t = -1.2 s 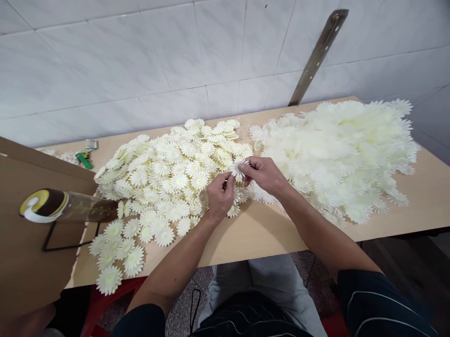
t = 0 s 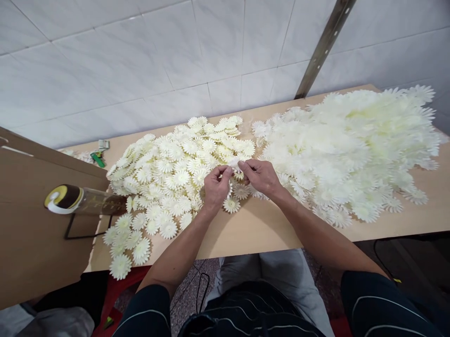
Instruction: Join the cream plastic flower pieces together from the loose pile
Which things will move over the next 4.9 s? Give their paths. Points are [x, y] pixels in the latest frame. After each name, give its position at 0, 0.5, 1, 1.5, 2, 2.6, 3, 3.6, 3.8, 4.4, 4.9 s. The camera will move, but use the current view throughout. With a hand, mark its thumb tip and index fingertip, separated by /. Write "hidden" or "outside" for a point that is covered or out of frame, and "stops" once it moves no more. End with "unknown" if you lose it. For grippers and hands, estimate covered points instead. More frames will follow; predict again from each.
right hand: [237, 159]/[248, 178] [234, 162]/[244, 176] [237, 157]/[244, 169] [230, 165]/[238, 169] [236, 163]/[245, 176] [236, 159]/[244, 176] [237, 157]/[245, 175] [239, 158]/[244, 173] [237, 160]/[239, 163] [235, 166]/[235, 166] [237, 166]/[236, 171]

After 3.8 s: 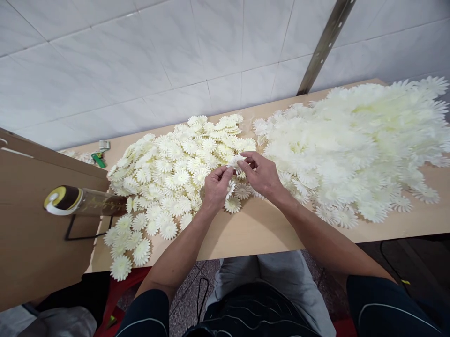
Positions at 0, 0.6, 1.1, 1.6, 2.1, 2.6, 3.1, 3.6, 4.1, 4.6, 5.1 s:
stack of cream plastic flower pieces: [235, 163] [234, 166] [234, 167] [237, 167] [241, 169] [244, 166] [242, 167] [235, 168] [236, 167] [235, 172] [240, 172]
left hand: [236, 166]/[236, 171] [235, 167]/[236, 170] [238, 169]/[235, 171] [241, 170]/[237, 168] [242, 170]/[240, 175] [239, 167]/[240, 176] [246, 173]/[240, 173] [242, 171]/[234, 174] [241, 172]/[237, 173] stops
right hand: [237, 160]/[240, 162] [236, 165]/[236, 166] [237, 165]/[236, 170] [238, 164]/[237, 166] [238, 169]/[240, 163] [244, 164]/[256, 175] [239, 159]/[254, 175] [236, 162]/[248, 180] [236, 161]/[243, 164] [234, 167]/[236, 170] [242, 164]/[244, 170]

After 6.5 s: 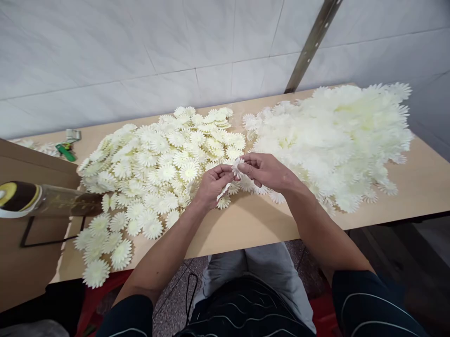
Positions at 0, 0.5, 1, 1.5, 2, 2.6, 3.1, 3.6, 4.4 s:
stack of cream plastic flower pieces: [237, 168] [240, 166] [234, 168] [225, 183] [222, 182] [222, 182] [232, 165] [235, 165] [234, 171]
thin cream flower layer: hidden hidden hidden [296, 142] [358, 127] [355, 118] hidden hidden hidden
left hand: [243, 174]/[236, 171] [234, 162]/[236, 171] [235, 168]/[231, 173] [232, 161]/[231, 170] [228, 162]/[227, 166] [225, 162]/[225, 167] [236, 165]/[231, 171] [234, 164]/[230, 176] [233, 165]/[229, 172]
right hand: [233, 166]/[240, 171] [237, 161]/[255, 172] [235, 163]/[253, 175] [285, 136]/[296, 158] [343, 130]/[351, 137] [345, 119]/[350, 134] [233, 156]/[251, 168] [230, 163]/[240, 172] [231, 165]/[248, 178]

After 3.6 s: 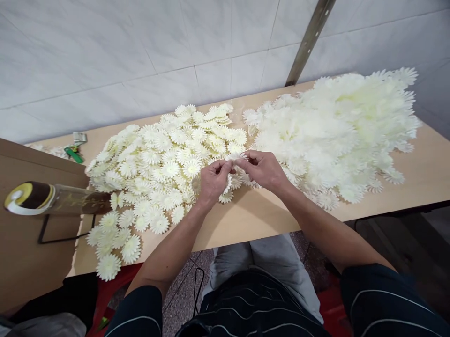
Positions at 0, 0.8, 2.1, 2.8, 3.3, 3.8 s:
stack of cream plastic flower pieces: [237, 160] [236, 166] [227, 183] [225, 179] stops
thin cream flower layer: hidden hidden [264, 165] [370, 138] [372, 145] [375, 110]
left hand: [236, 159]/[233, 171] [235, 160]/[231, 167] [234, 155]/[239, 169] [233, 152]/[234, 165] [232, 153]/[234, 165] [227, 153]/[231, 163]
right hand: [232, 158]/[242, 167] [233, 159]/[250, 172] [254, 164]/[261, 168] [363, 127]/[361, 153] [380, 108]/[360, 152] [355, 105]/[366, 135]

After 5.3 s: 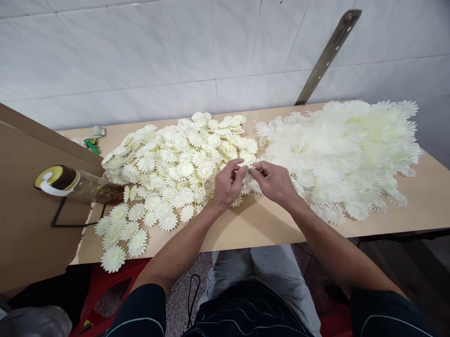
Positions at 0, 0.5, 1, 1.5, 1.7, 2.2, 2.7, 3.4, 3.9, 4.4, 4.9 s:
stack of cream plastic flower pieces: [246, 168] [240, 171] [235, 169] [230, 164] [228, 163] [239, 164] [244, 166] [242, 163] [244, 163] [240, 170] [245, 167]
left hand: [246, 166]/[244, 163] [246, 168]/[242, 177] [242, 166]/[238, 177] [235, 161]/[233, 173] [233, 160]/[232, 172] [240, 164]/[237, 169] [242, 163]/[238, 170] [245, 161]/[236, 170] [246, 161]/[238, 168] [239, 157]/[229, 169] [248, 164]/[239, 165]
right hand: [249, 170]/[250, 176] [251, 126]/[249, 118] [242, 130]/[244, 132] [241, 124]/[246, 123] [242, 118]/[247, 123] [237, 162]/[240, 168] [241, 163]/[253, 174] [240, 162]/[256, 171] [241, 160]/[255, 173] [237, 176]/[250, 180] [250, 151]/[257, 168]

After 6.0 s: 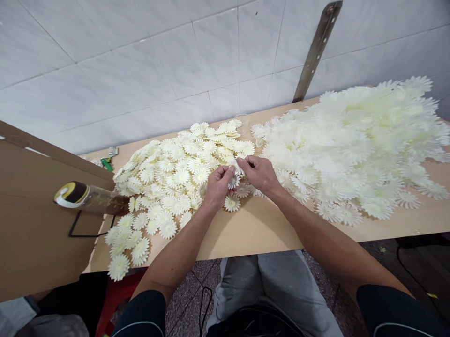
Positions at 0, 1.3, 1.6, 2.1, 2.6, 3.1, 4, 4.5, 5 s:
thin cream flower layer: hidden hidden hidden hidden hidden [250, 150] [258, 150] [274, 137] [255, 153]
right hand: [236, 158]/[250, 172] [233, 165]/[247, 175] [235, 161]/[243, 167] [236, 164]/[239, 166] [238, 159]/[241, 163] [248, 145]/[258, 153] [248, 147]/[258, 157] [271, 129]/[279, 148] [245, 153]/[256, 157]

